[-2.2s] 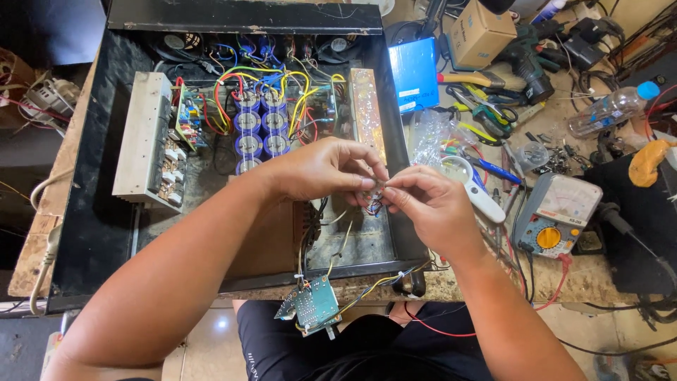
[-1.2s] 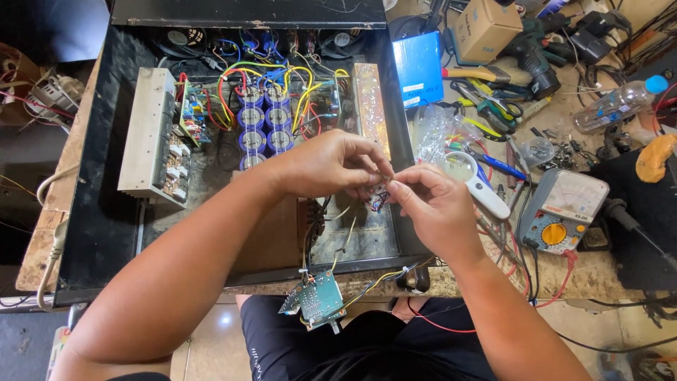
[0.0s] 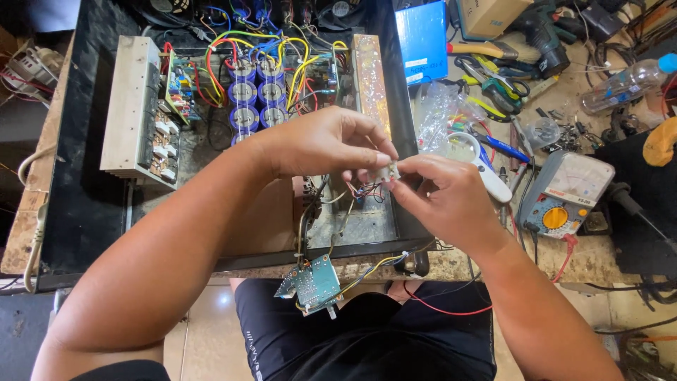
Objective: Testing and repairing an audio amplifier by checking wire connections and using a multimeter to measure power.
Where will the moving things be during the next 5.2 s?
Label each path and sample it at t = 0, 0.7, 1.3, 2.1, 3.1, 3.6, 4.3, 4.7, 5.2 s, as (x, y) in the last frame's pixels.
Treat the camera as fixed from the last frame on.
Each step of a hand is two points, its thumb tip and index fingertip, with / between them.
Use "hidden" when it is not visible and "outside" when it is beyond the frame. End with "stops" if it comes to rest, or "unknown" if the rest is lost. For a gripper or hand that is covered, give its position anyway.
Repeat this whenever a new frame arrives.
small pale circuit board: (388, 171) (399, 161) (413, 163) (410, 155) (403, 162) (402, 158) (401, 170) stops
left hand: (385, 165)/(392, 161) (393, 177)/(392, 161) (409, 172)/(419, 152) (412, 176)/(418, 140) (406, 150)/(411, 144) (400, 148)/(406, 140) (403, 162)/(406, 152) stops
right hand: (391, 180)/(393, 170) (407, 172)/(409, 164) (419, 173)/(430, 165) (414, 168)/(420, 164) (416, 166)/(426, 162) (420, 168)/(423, 159) (414, 170)/(441, 179) (418, 176)/(446, 181) (418, 178)/(449, 180)

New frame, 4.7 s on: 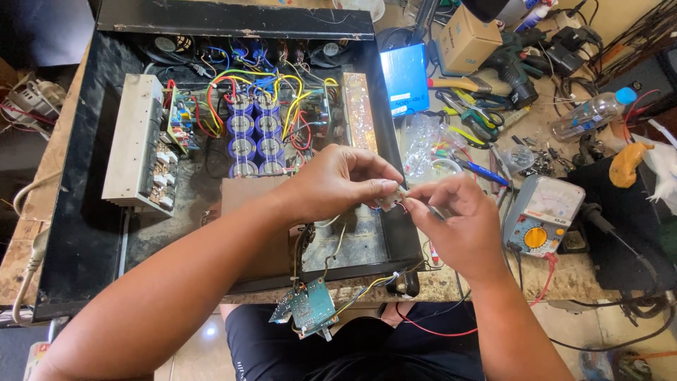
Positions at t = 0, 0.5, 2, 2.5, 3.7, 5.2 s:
small pale circuit board: (391, 198) (392, 199) (392, 202) (395, 204) (382, 223) (396, 178)
left hand: (395, 188)/(399, 181) (397, 192)/(400, 183) (396, 196)/(399, 186) (393, 207)/(398, 193) unknown
right hand: (408, 202)/(434, 207) (408, 204)/(437, 206) (403, 203)/(427, 210) (395, 208)/(405, 201) (392, 234)/(394, 220) (402, 189)/(405, 183)

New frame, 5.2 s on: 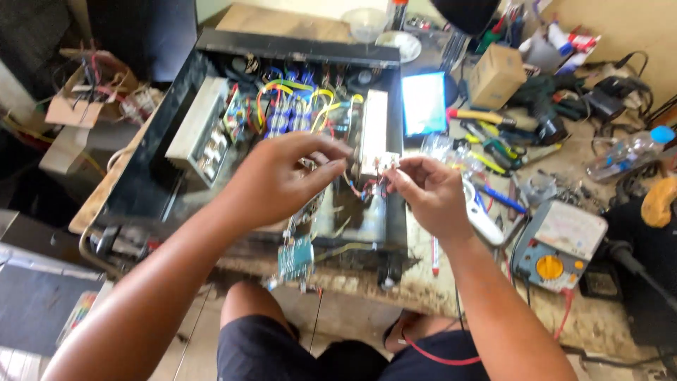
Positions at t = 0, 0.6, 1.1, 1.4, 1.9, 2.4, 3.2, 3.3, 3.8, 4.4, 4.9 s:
small pale circuit board: (385, 163) (394, 143) (395, 146) (395, 147) (398, 146) (397, 140) (404, 157) (403, 156) (403, 159) (399, 144) (402, 148)
left hand: (341, 175)/(348, 163) (390, 157)/(396, 130) (393, 161)/(395, 130) (395, 166)/(396, 133) (392, 157)/(398, 133) (392, 151)/(392, 132) (396, 176)/(399, 148) (396, 174)/(398, 149) (397, 178)/(395, 156) (395, 163)/(389, 144) (397, 165)/(395, 147)
right hand: (389, 173)/(393, 169) (404, 154)/(397, 153) (402, 155)/(398, 155) (405, 156)/(401, 152) (406, 160)/(406, 155) (411, 164)/(412, 161) (474, 261)/(478, 253) (452, 260)/(455, 252) (471, 228)/(478, 221) (505, 225)/(517, 215) (485, 201)/(488, 205)

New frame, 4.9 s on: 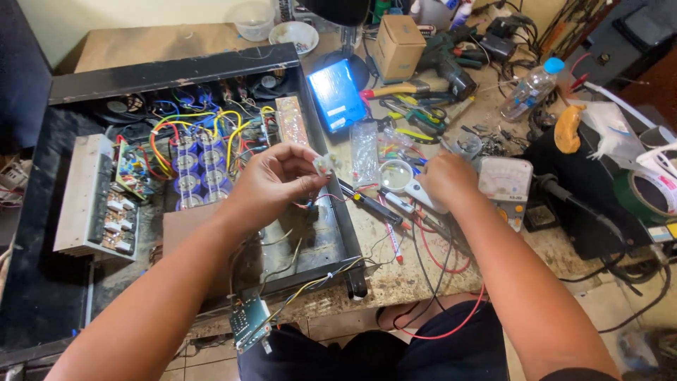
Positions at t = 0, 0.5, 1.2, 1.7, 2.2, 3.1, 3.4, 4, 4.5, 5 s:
small pale circuit board: (325, 164) (322, 166) (326, 166) (332, 173) (328, 175) (333, 181) (336, 178) (339, 183) stops
blue-handled cutting pliers: (422, 164) (429, 141) (362, 204) (356, 197) (354, 196) (364, 200) stops
left hand: (325, 184)/(317, 164) (324, 187)/(321, 164) (324, 186)/(322, 167) (326, 189)/(326, 172) (327, 189)/(328, 175) (330, 191)/(333, 184) (331, 190)/(335, 184) (334, 194)/(340, 188) (330, 197)/(337, 187) (334, 204)/(338, 190)
right hand: (424, 177)/(428, 179) (429, 149)/(434, 158) (365, 201)/(369, 216) (354, 197)/(364, 213) (352, 199)/(361, 214) (360, 198)/(365, 220) (363, 199)/(370, 221) (363, 206)/(371, 219) (358, 202)/(369, 221) (361, 205)/(368, 231)

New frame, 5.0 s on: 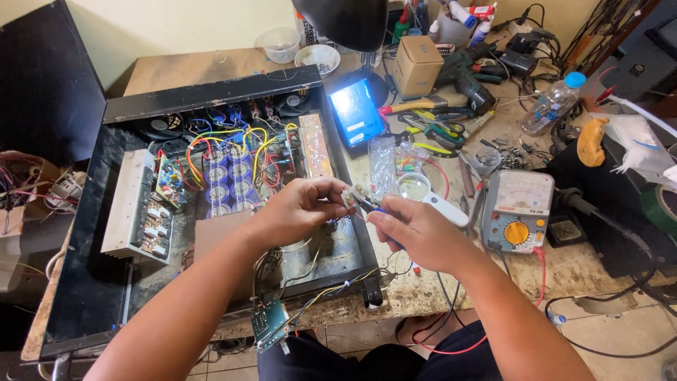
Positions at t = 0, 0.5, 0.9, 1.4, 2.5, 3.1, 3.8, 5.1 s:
small pale circuit board: (351, 196) (350, 203) (351, 205) (352, 203) (336, 183) (332, 170) (353, 194) (350, 210)
blue-handled cutting pliers: (378, 212) (379, 217) (381, 221) (380, 223) (420, 219) (411, 218) (393, 226) hidden
left hand: (349, 213)/(353, 200) (346, 216)/(353, 200) (346, 218)/(352, 200) (346, 219)/(353, 198) (334, 200)/(338, 186) (333, 182)/(334, 179) (345, 201)/(349, 196) (345, 213)/(349, 205)
right hand: (374, 214)/(381, 240) (374, 217)/(380, 238) (371, 216)/(379, 245) (373, 213)/(379, 242) (415, 200)/(423, 215) (401, 216)/(411, 212) (364, 193)/(356, 184) (352, 207)/(352, 205)

